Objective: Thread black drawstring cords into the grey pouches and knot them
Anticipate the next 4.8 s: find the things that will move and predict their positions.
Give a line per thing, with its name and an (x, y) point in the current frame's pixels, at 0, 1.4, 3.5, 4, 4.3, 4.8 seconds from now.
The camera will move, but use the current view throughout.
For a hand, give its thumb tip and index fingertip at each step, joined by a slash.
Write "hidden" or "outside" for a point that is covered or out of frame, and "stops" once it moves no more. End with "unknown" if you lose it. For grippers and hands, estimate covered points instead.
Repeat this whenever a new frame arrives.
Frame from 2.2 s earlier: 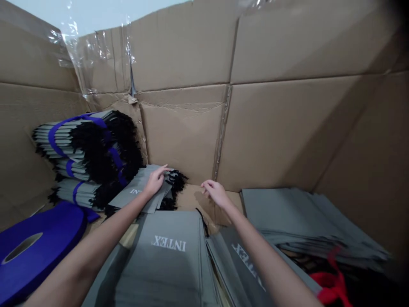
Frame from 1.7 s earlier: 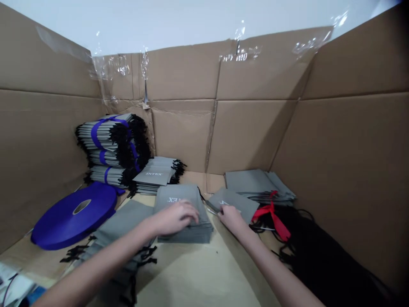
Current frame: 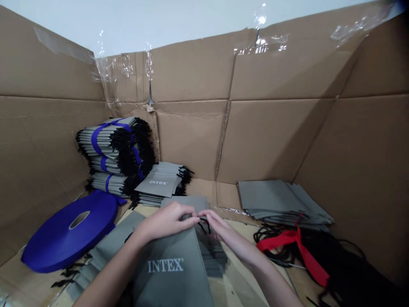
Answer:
grey INTEX pouch with black drawstring: (169, 269) (178, 265) (203, 249) (206, 267) (209, 281) outside
left hand: (199, 219)/(196, 227) (208, 217)/(205, 237) (215, 243)/(213, 227) (215, 248)/(209, 238) unknown
right hand: (207, 214)/(200, 219) (213, 222)/(206, 233) unknown

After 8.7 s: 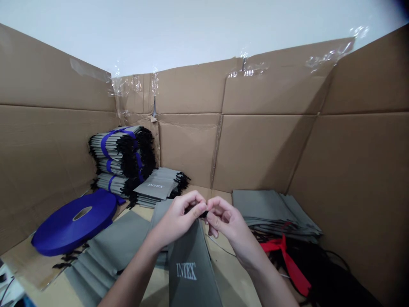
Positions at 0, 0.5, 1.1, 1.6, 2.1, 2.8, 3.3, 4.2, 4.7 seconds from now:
grey INTEX pouch with black drawstring: (190, 271) (184, 275) (185, 274) (185, 274) (187, 279) (191, 272) (184, 275) (182, 274) (175, 272)
left hand: (208, 202)/(205, 212) (208, 205)/(204, 212) (211, 212)/(208, 212) (210, 206)/(205, 208) (213, 215)/(210, 207) (215, 212)/(217, 212) (213, 218)/(217, 217) (209, 213)/(211, 220) (211, 208)/(204, 219)
right hand: (205, 211)/(207, 210) (204, 211)/(205, 211) (208, 206)/(210, 213) (215, 203)/(210, 205) (214, 206)/(219, 223) (219, 202)/(221, 215) (218, 203)/(219, 220) (228, 198)/(231, 219) (216, 207)/(214, 218)

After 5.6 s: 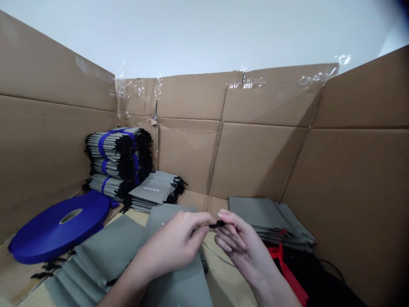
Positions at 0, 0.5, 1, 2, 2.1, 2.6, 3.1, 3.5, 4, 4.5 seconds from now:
grey INTEX pouch with black drawstring: (180, 286) (171, 290) (188, 295) (185, 288) (185, 288) (198, 292) (199, 290) (200, 297) (200, 294) (198, 293)
left hand: (210, 227)/(221, 227) (207, 229)/(207, 243) (215, 232)/(208, 256) (216, 222)/(209, 238) (218, 222)/(209, 239) (218, 220)/(216, 233) (218, 222)/(215, 232) (221, 222)/(212, 236) (219, 222)/(212, 236) (218, 227)/(214, 230)
right hand: (220, 213)/(236, 232) (206, 240)/(202, 222) (215, 248)/(219, 250) (224, 211)/(239, 237) (225, 211)/(241, 239) (236, 205)/(233, 240) (221, 215)/(225, 233) (223, 219)/(222, 232) (225, 217)/(221, 229) (231, 209)/(237, 233)

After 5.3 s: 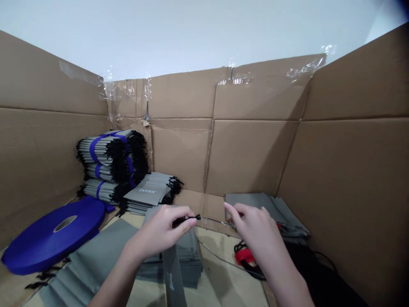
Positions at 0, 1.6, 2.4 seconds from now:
grey INTEX pouch with black drawstring: (173, 275) (173, 284) outside
left hand: (195, 221)/(192, 230) (204, 231)/(194, 242) (208, 278)/(199, 296)
right hand: (224, 206)/(232, 224) (202, 212)/(208, 232) unknown

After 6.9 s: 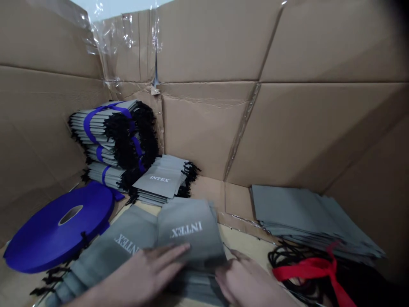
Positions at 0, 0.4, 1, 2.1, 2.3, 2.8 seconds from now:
flat grey INTEX pouch: (188, 233) (182, 246) (186, 242) (182, 259) stops
long thin metal threading needle: hidden (295, 295) hidden outside outside outside
left hand: (165, 269)/(185, 262) (137, 259)/(168, 249) (160, 273)/(183, 273) outside outside outside
right hand: (219, 277)/(215, 282) (221, 296)/(204, 263) (257, 274)/(241, 265) outside outside outside

